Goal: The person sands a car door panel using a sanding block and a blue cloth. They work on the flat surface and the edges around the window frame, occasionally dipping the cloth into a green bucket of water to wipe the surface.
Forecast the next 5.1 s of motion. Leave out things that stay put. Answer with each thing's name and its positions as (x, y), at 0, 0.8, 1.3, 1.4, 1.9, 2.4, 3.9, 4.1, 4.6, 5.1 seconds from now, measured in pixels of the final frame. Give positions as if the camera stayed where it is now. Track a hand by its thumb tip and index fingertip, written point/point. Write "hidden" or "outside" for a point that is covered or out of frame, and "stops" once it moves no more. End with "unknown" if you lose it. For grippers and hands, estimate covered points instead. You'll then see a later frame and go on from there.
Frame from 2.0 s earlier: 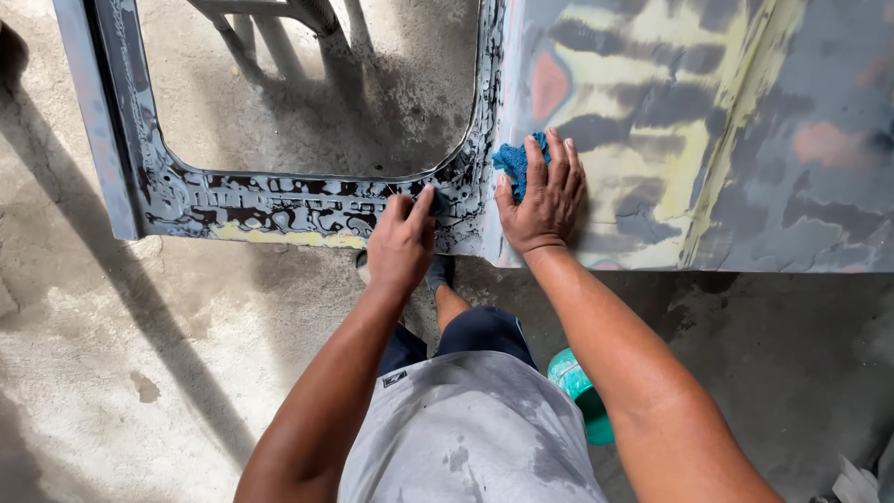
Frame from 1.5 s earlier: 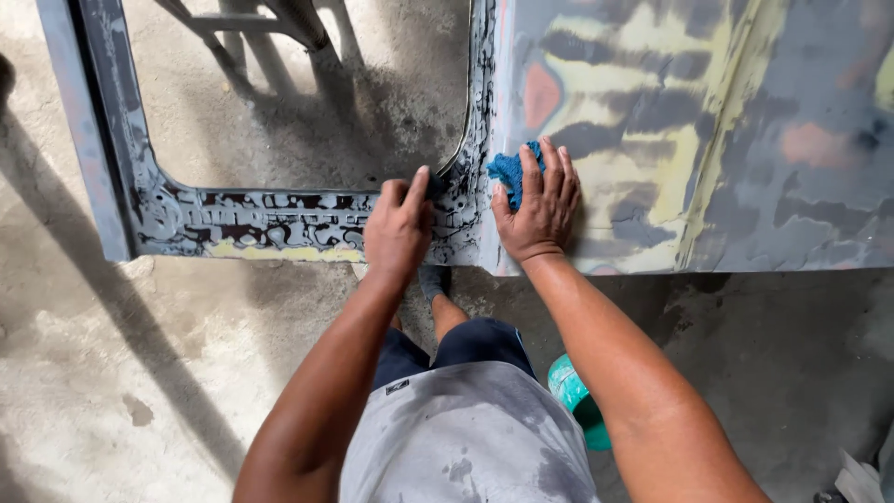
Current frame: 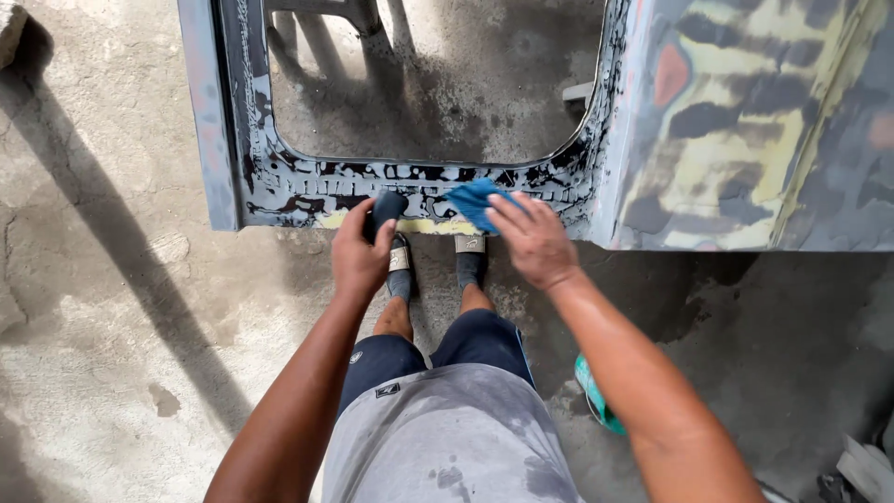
blue cloth: (479, 204) (605, 142) stops
dark sanding block: (386, 211) (408, 202) (475, 215) (444, 207) (433, 223) (438, 215) (414, 227) (470, 235) (427, 228) (424, 208)
left hand: (388, 221)/(371, 201) (421, 219)/(403, 195) (464, 229)/(457, 201) (456, 224)/(452, 198) (429, 238)/(411, 216) (442, 237)/(423, 206) (433, 239)/(433, 225) (470, 253)/(479, 235) (434, 244)/(443, 226) (450, 222)/(452, 202)
right hand: (513, 228)/(490, 209) (577, 189)/(599, 155) stops

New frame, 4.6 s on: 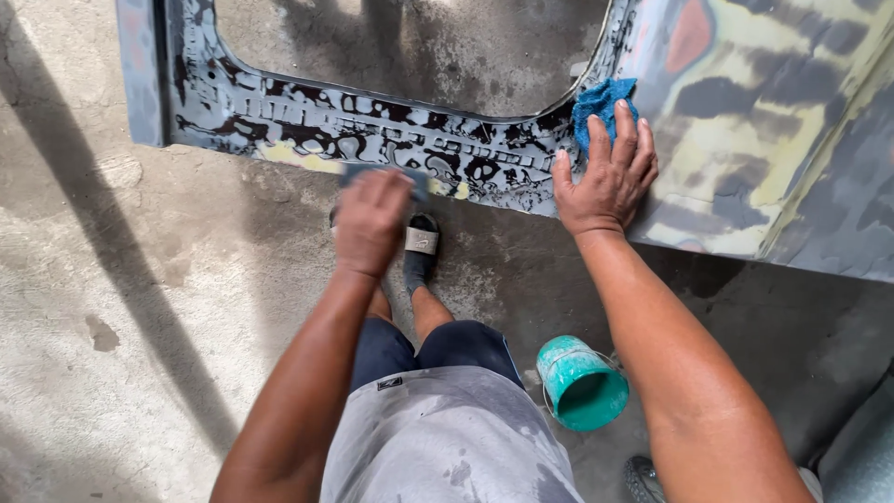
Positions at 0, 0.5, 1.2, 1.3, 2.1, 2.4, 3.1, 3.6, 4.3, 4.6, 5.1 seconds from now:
dark sanding block: (386, 180) (383, 156) (469, 188) (459, 193) (428, 192) (367, 184) (446, 174) (432, 172) (400, 116) (433, 130) (427, 133)
left hand: (392, 201)/(403, 181) (412, 177)/(416, 154) (474, 211)/(488, 191) (463, 219)/(478, 196) (434, 217)/(446, 191) (398, 203)/(401, 183) (442, 191)/(453, 168) (437, 198)/(449, 175) (403, 138)/(410, 121) (439, 153)/(453, 132) (420, 148)/(430, 128)

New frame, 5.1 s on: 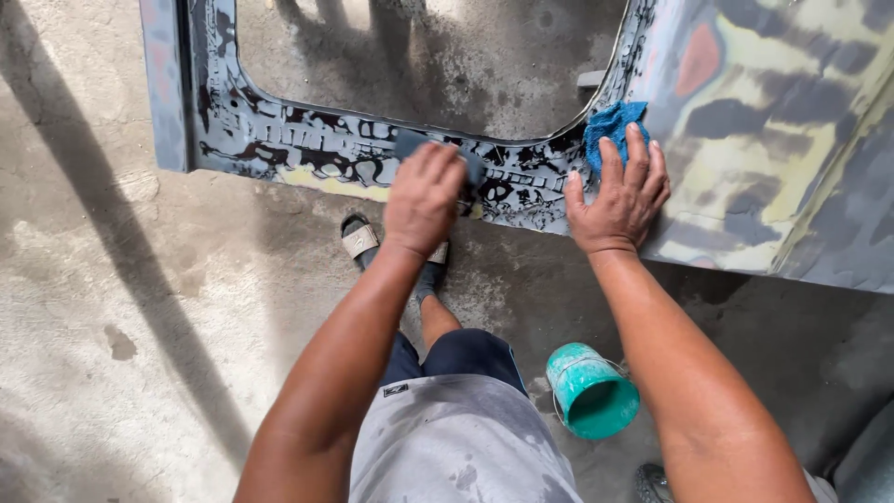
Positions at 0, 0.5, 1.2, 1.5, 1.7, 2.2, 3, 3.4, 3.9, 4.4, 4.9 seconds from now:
blue cloth: (610, 130) (615, 128) (259, 148) (418, 166) (407, 150) (382, 141) (475, 144) (477, 138) stops
dark sanding block: (440, 155) (310, 153) (219, 182) (223, 184) (232, 178) (251, 168) (394, 192) (397, 201) (371, 175) (288, 174) (331, 177)
left hand: (433, 169)/(443, 151) (326, 170)/(323, 144) (216, 197)/(215, 175) (217, 200)/(216, 178) (226, 195)/(225, 171) (245, 185)/(241, 159) (422, 255)/(416, 204) (423, 261)/(414, 207) (405, 230)/(389, 177) (367, 214)/(339, 171) (378, 217)/(337, 170)
right hand: (573, 176)/(603, 142) (600, 183)/(608, 145) (284, 192)/(251, 172) (417, 200)/(412, 172) (400, 177)/(397, 146) (403, 175)/(377, 154) (448, 164)/(471, 127) stops

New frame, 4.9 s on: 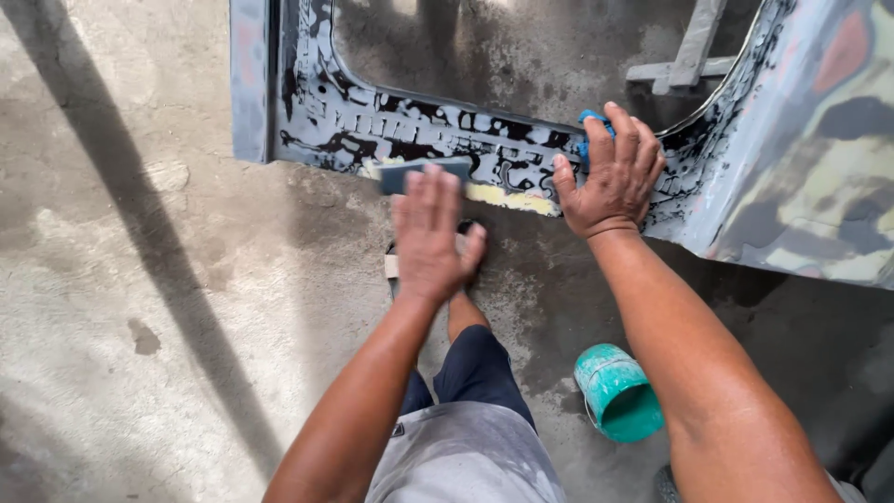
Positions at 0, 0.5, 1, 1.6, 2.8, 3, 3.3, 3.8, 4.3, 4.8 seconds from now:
dark sanding block: (425, 175) (488, 203) (382, 166) (423, 170) (461, 174) (483, 183) (482, 179) (419, 164) (470, 172) (484, 190)
left hand: (470, 218)/(432, 167) (501, 258)/(492, 198) (456, 211)/(418, 162) (493, 226)/(481, 173) (513, 250)/(509, 191) (504, 234)/(481, 178) (507, 233)/(484, 170) (484, 209)/(446, 157) (509, 254)/(510, 193) (497, 239)/(476, 176)

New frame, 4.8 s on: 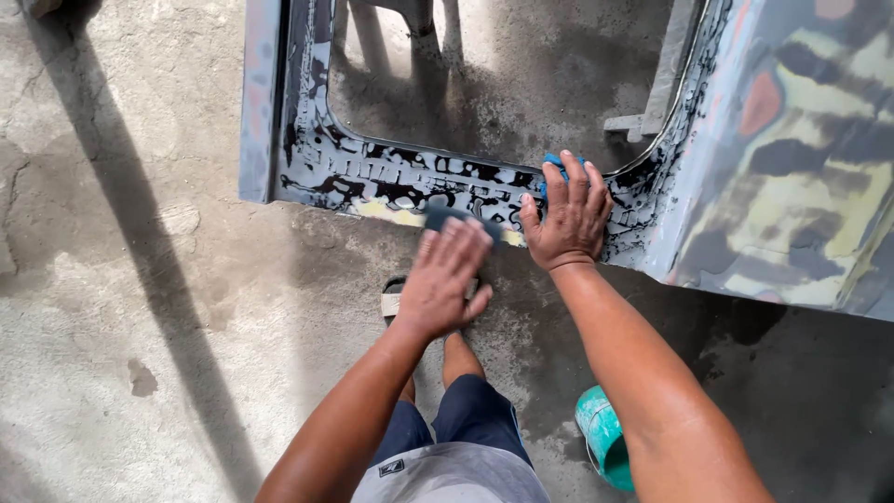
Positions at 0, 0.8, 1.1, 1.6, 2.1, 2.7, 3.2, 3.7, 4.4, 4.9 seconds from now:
dark sanding block: (462, 225) (428, 207) (388, 196) (466, 208) (466, 216) (430, 167) (430, 160) (455, 162) (506, 169) (476, 163)
left hand: (475, 269)/(454, 213) (468, 253)/(439, 206) (445, 236)/(407, 191) (468, 227)/(441, 174) (460, 215)/(459, 195) (483, 210)/(453, 158) (436, 198)/(453, 164) (460, 192)/(472, 159) (505, 195)/(516, 167) (476, 187)/(487, 159)

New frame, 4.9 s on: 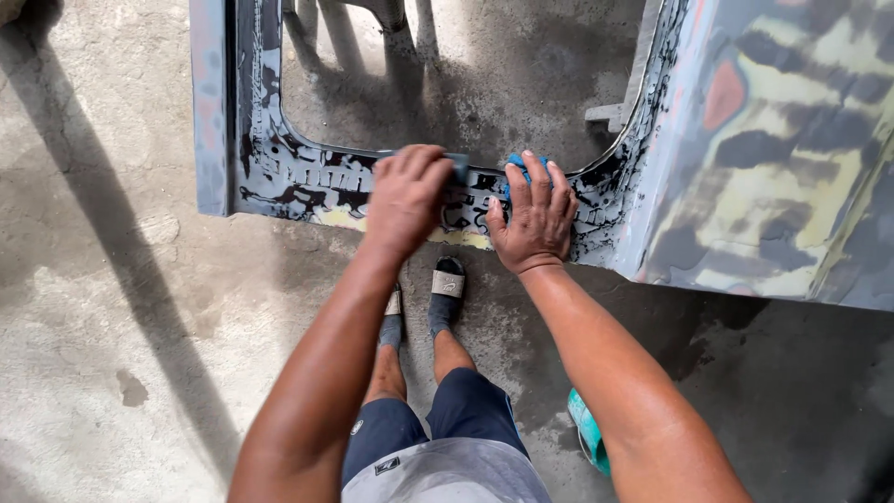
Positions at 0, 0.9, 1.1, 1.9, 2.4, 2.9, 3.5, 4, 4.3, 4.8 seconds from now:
blue cloth: (518, 168) (515, 172) (515, 175) (290, 164) (409, 174) (382, 164) stops
dark sanding block: (436, 166) (329, 174) (334, 191) (222, 200) (327, 213) (313, 205) (312, 205) (278, 193) (286, 184) (278, 132)
left hand: (437, 190)/(446, 162) (338, 196)/(321, 175) (343, 212)/(319, 187) (228, 217)/(214, 189) (309, 230)/(306, 204) (328, 239)/(323, 210) (312, 224)/(302, 198) (297, 222)/(295, 194) (300, 210)/(292, 184) (288, 169)/(274, 132)
right hand: (494, 202)/(511, 164) (492, 204)/(508, 167) (500, 205)/(511, 170) (277, 216)/(267, 190) (410, 211)/(405, 191) (379, 205)/(376, 170) stops

